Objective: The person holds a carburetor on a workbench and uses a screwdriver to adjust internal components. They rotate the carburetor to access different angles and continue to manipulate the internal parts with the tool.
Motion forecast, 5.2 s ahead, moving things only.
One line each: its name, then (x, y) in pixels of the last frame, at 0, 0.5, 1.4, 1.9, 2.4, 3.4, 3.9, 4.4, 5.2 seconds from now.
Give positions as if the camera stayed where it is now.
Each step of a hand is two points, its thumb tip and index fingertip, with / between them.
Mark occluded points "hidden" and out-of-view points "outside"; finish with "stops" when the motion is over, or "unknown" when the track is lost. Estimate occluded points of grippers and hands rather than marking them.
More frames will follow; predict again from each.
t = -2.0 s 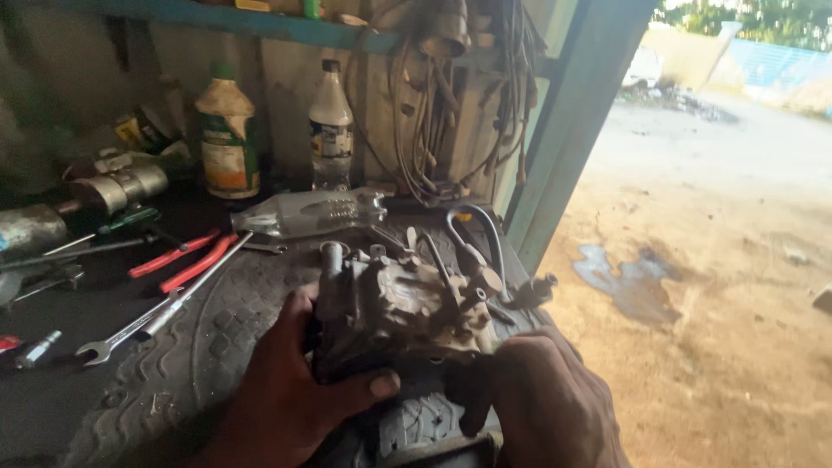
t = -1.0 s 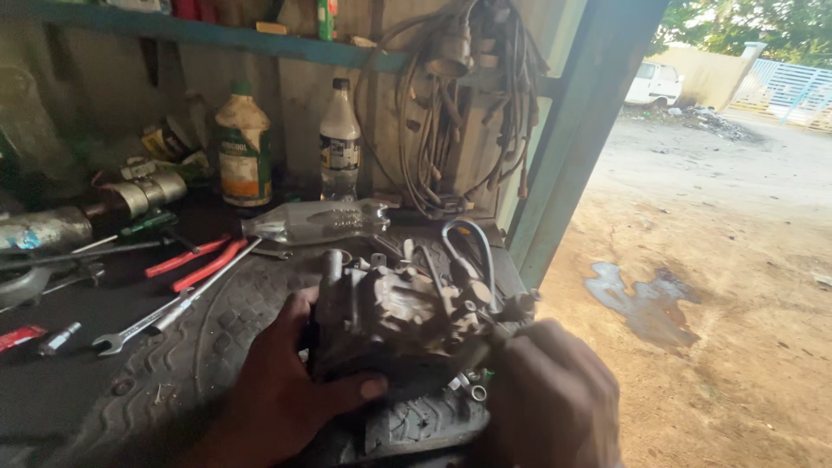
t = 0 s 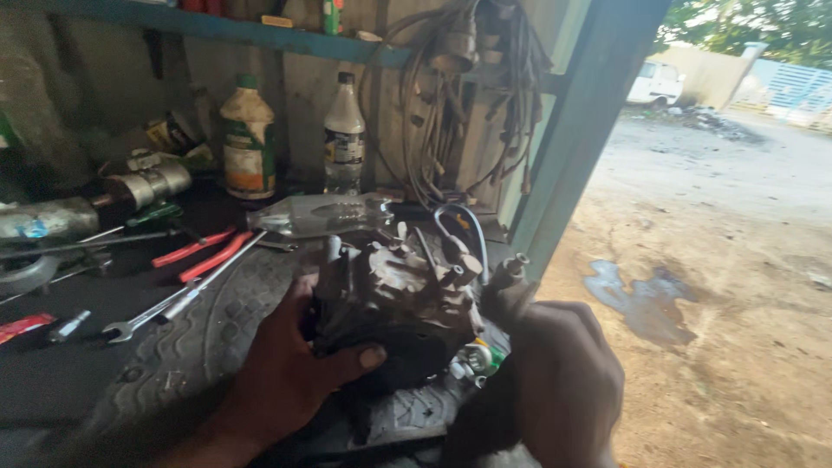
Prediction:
grey metal carburetor with black round cover and hose: (394, 306) (369, 283) (371, 282) (309, 265) (302, 264) (339, 251) (350, 249) (364, 263) (373, 301)
dark greasy rag: (484, 416) (452, 467) hidden hidden (399, 427) (458, 425) stops
left hand: (378, 354)/(356, 286) (333, 284)/(332, 282) (329, 277)/(328, 298) (223, 242)/(289, 255) (236, 253)/(286, 278) (267, 283)/(308, 256) (264, 275)/(277, 250) (216, 338)/(267, 300) (321, 366)/(304, 320)
right hand: (518, 329)/(513, 319) (482, 358)/(467, 355) (398, 439)/(370, 422) (412, 418)/(387, 404) (407, 417)/(392, 399) (347, 320)/(404, 202) (366, 301)/(398, 222) (413, 298)/(412, 214) (435, 298)/(440, 251)

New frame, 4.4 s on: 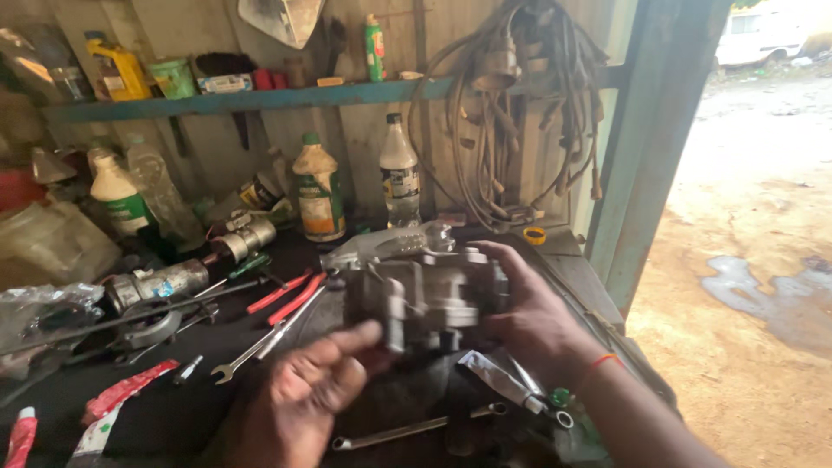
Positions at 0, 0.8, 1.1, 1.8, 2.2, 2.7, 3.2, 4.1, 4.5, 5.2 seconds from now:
grey metal carburetor with black round cover and hose: (422, 299) (437, 333) (418, 339) (367, 307) (341, 291) (345, 324) (363, 335) (369, 335) (335, 336) (319, 303)
left hand: (299, 377)/(339, 340) (388, 401)/(369, 359) (340, 349)/(340, 298) (351, 309)/(315, 283) (288, 281)/(295, 276) (279, 291)/(314, 307) (288, 299)/(308, 335) (369, 330)/(338, 328) (290, 312)/(282, 311) (276, 266)/(273, 281)
right hand: (472, 330)/(464, 247) (498, 327)/(498, 279) (486, 304)/(478, 259) (446, 315)/(450, 263) (465, 304)/(470, 286) (432, 321)/(420, 292) (451, 323)/(443, 303) (444, 364)/(421, 335) (463, 332)/(460, 323) (456, 341)/(457, 326)

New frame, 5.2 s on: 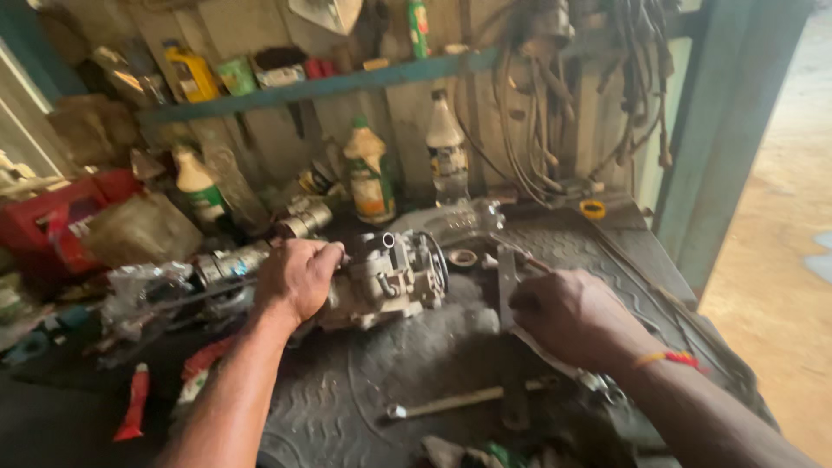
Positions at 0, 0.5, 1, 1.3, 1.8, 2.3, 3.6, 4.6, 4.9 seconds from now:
grey metal carburetor with black round cover and hose: (380, 279) (370, 263) (385, 278) (385, 278) (396, 279) (399, 289) (399, 287) (397, 291) (381, 286)
dark greasy rag: (487, 455) (487, 455) (487, 455) (487, 455) hidden hidden (537, 459) (566, 376) (384, 359)
left hand: (340, 245)/(338, 259) (324, 234)/(318, 259) (340, 244)/(339, 257) (343, 241)/(340, 254) (355, 242)/(347, 266) (368, 244)/(353, 276) (354, 245)/(345, 268) stops
right hand: (513, 318)/(515, 303) (514, 325)/(514, 313) (512, 321)/(509, 310) (491, 317)/(484, 308) (440, 437)/(428, 409) (446, 420)/(442, 396) (455, 456)/(455, 425) (431, 363)/(414, 338) (398, 361)/(363, 303)

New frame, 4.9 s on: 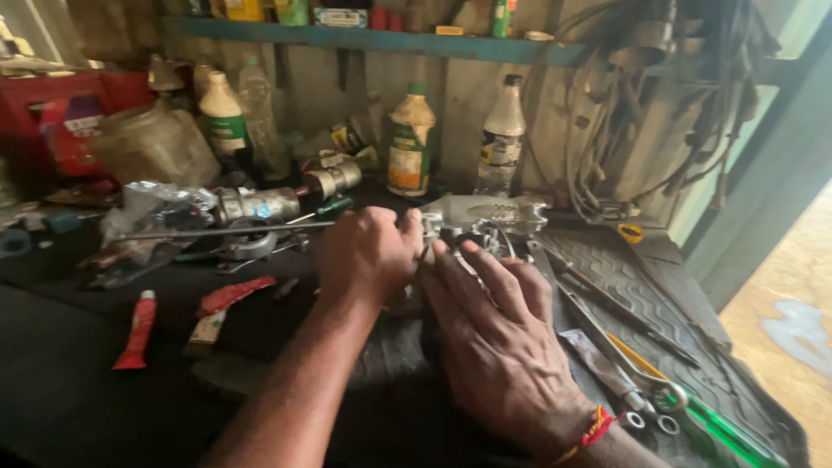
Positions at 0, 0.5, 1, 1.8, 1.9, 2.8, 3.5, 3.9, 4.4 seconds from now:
grey metal carburetor with black round cover and hose: (429, 260) (454, 263) (444, 274) (435, 273) (432, 281) (458, 295) (442, 292) stops
dark greasy rag: (435, 338) (438, 326) (491, 306) (480, 336) (547, 425) (508, 289) (508, 285) (502, 292) (499, 304)
left hand: (415, 209)/(395, 235) (418, 215)/(395, 238) (415, 216)/(392, 244) (417, 218)/(401, 238) (417, 222)/(399, 246) (466, 234)/(427, 257) (405, 202)/(411, 219) (399, 210)/(402, 228) (397, 208)/(403, 226)
right hand: (453, 343)/(436, 275) (449, 375)/(436, 311) (463, 334)/(489, 262) (469, 328)/(463, 273) (490, 320)/(462, 278) (499, 312)/(494, 287) (493, 289)/(508, 277) (494, 328)/(498, 320) (496, 329)/(508, 305)

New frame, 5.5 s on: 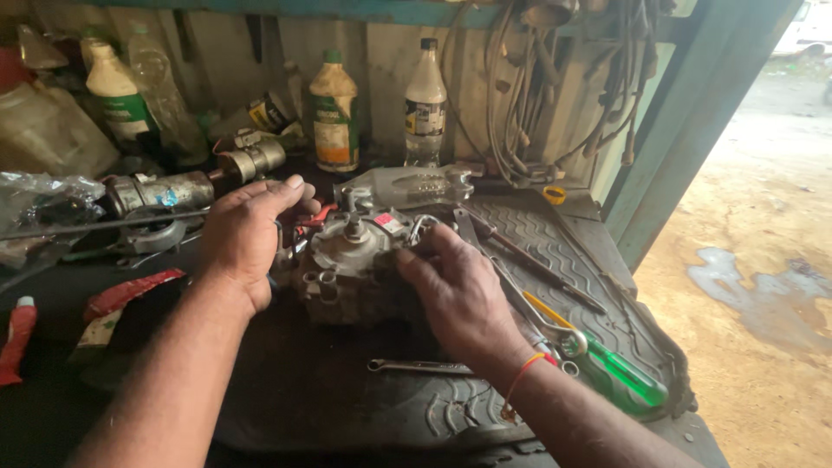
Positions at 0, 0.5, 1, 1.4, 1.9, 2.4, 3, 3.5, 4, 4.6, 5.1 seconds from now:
grey metal carburetor with black round cover and hose: (358, 269) (355, 268) (353, 270) (354, 268) (357, 267) (360, 271) (356, 267) (397, 281) (393, 291) (356, 298) (376, 296)
dark greasy rag: (406, 266) (406, 268) (407, 265) (412, 260) (479, 305) (432, 290) (485, 281) (473, 308) (461, 294) (375, 259) (436, 280)
left hand: (297, 181)/(306, 197) (297, 180)/(308, 194) (297, 185)/(309, 197) (298, 179)/(311, 192) (257, 166)/(286, 187) (266, 173)/(294, 194) (251, 166)/(279, 191) (426, 244)/(390, 235) (403, 277)/(400, 251) (398, 274)/(416, 246) (408, 289)/(419, 271)
right hand: (401, 258)/(419, 256) (403, 285)/(421, 267) (404, 287)/(414, 278) (405, 305)/(411, 283) (460, 241)/(465, 253) (419, 281)/(439, 283) (517, 211)/(508, 219) (484, 264)/(490, 243) (453, 305)/(458, 282) (400, 285)/(390, 236) (438, 279)/(432, 257)

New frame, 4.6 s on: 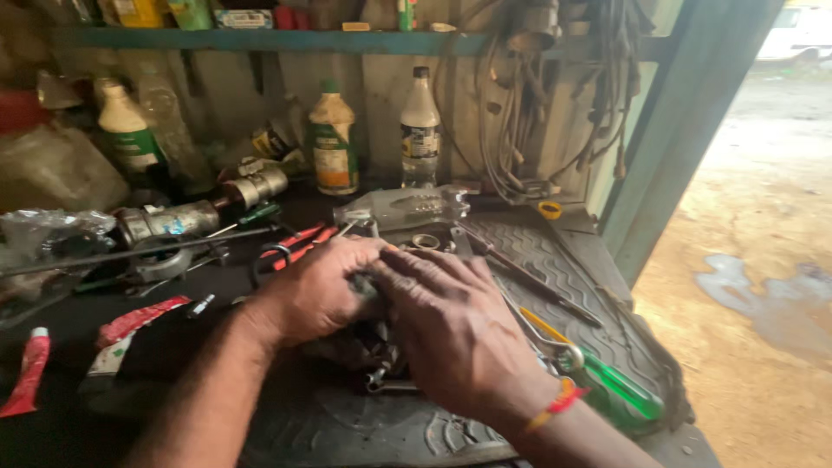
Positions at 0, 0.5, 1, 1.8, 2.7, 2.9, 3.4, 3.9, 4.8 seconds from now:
grey metal carburetor with black round cover and hose: (358, 325) (377, 322) (384, 323) (395, 324) (408, 326) (414, 333) (403, 335) (405, 316) (407, 299)
dark greasy rag: (373, 289) (434, 305) (432, 298) (481, 346) (503, 319) (493, 331) (484, 352) (488, 324) (451, 353)
left hand: (397, 301)/(414, 273) (407, 315)/(417, 297) (403, 312)/(420, 289) (415, 301)/(404, 291) (417, 289)/(435, 262) (437, 302)/(439, 274) (421, 285)/(423, 277) (417, 261)/(416, 254) (426, 243)/(428, 236)
right hand: (397, 312)/(385, 267) (436, 304)/(429, 283) (432, 300)/(431, 272) (463, 324)/(479, 321) (498, 273)/(493, 274) (481, 276)/(479, 289) (470, 319)/(481, 299) (474, 270)/(476, 252) (447, 358)/(451, 351)

